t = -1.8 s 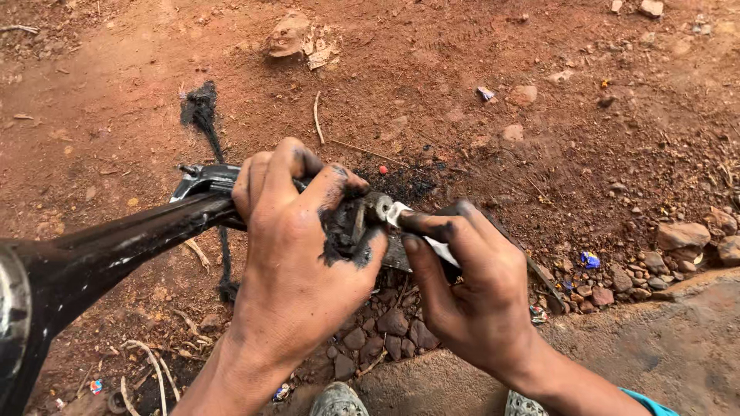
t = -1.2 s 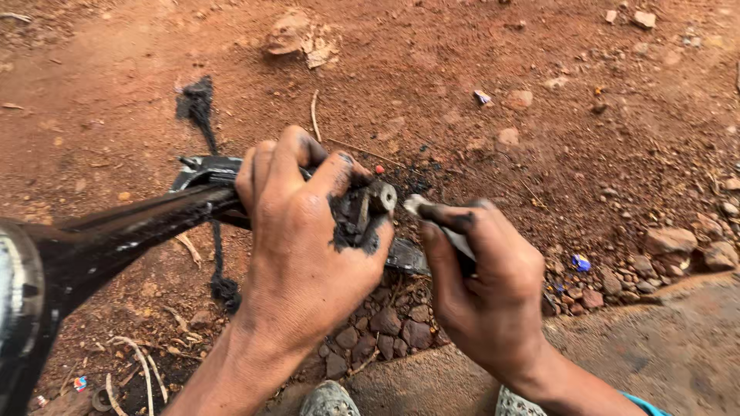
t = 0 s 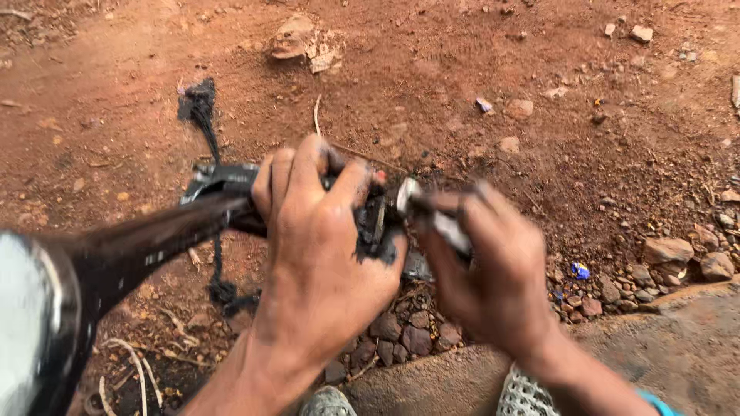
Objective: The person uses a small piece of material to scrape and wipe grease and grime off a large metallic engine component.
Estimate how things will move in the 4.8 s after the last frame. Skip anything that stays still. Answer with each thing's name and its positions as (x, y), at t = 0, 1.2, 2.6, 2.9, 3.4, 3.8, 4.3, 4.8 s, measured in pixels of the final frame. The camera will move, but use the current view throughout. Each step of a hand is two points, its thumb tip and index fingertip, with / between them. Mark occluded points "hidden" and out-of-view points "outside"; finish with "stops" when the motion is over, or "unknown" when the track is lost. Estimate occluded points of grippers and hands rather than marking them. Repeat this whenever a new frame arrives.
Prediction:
large black metal engine part with oil strainer: (162, 236) (241, 240) (247, 331) (240, 316) (249, 338) (263, 303) (238, 246) (255, 257)
small flat metal scraper: (442, 224) (513, 242) (482, 282) (500, 269) (498, 244) (506, 223) (505, 204) (497, 178)
left hand: (393, 229)/(372, 199) (440, 279)/(435, 224) (478, 367)/(465, 273) (475, 346)/(443, 245) (446, 304)/(451, 241) (438, 283)/(443, 205) (399, 267)/(396, 158) (419, 273)/(395, 149)
right hand: (424, 220)/(431, 202) (525, 258)/(529, 254) (493, 300)/(502, 237) (488, 298)/(488, 246) (484, 261)/(499, 241) (487, 242)/(496, 202) (493, 212)/(519, 167) (482, 186)/(507, 145)

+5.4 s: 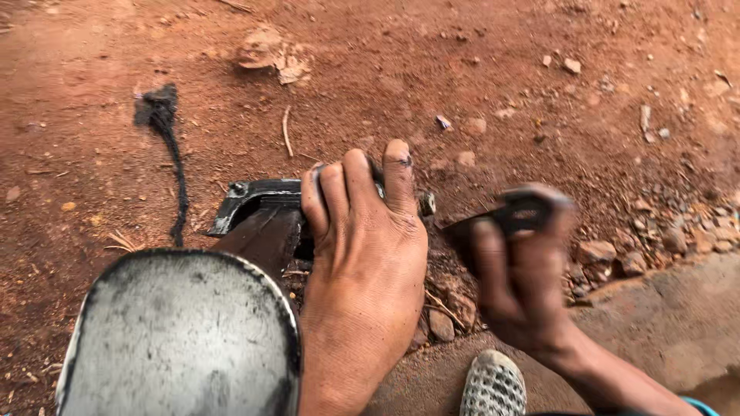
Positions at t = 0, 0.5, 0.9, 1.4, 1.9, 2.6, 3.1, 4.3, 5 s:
large black metal engine part with oil strainer: (249, 257) (262, 265) (268, 270) (294, 293) (297, 301) (291, 294) (281, 290) (253, 265) (259, 268)
small flat metal scraper: (497, 222) (484, 199) (473, 186) (489, 161) (483, 168) (498, 162) (494, 232) (514, 208) (515, 214)
left hand: (387, 220)/(387, 137) (392, 223)/(382, 136) (393, 205)/(382, 139) (426, 248)/(440, 172) (441, 262)/(444, 178) (427, 247)/(433, 169) (414, 243)/(432, 165) (420, 236)/(435, 188) (412, 230)/(425, 189)
right hand: (490, 227)/(519, 196) (473, 197)/(511, 177) (463, 186)/(488, 153) (476, 167)/(469, 121) (471, 176)/(456, 134) (485, 176)/(494, 118) (477, 235)/(506, 201) (496, 212)/(535, 196) (496, 221)/(513, 210)

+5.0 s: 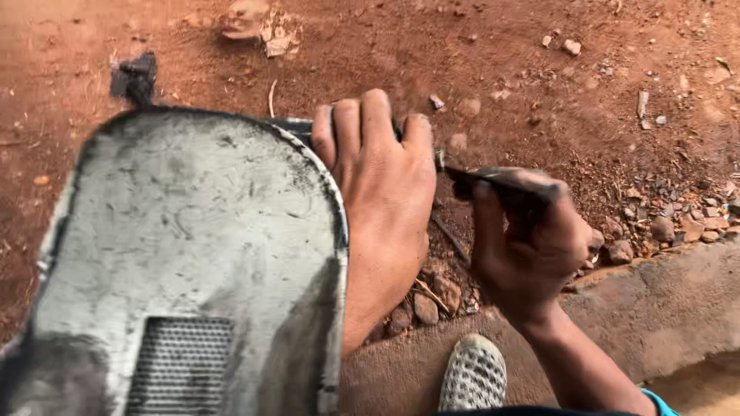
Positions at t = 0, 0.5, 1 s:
large black metal engine part with oil strainer: (225, 225) (227, 217) (197, 213)
small flat metal scraper: (495, 185) (484, 191) (478, 181)
left hand: (389, 198)/(403, 155) (399, 200)/(413, 145) (391, 223)/(410, 162)
right hand: (475, 192)/(493, 181) (468, 188)/(483, 181) (475, 185)/(470, 183)

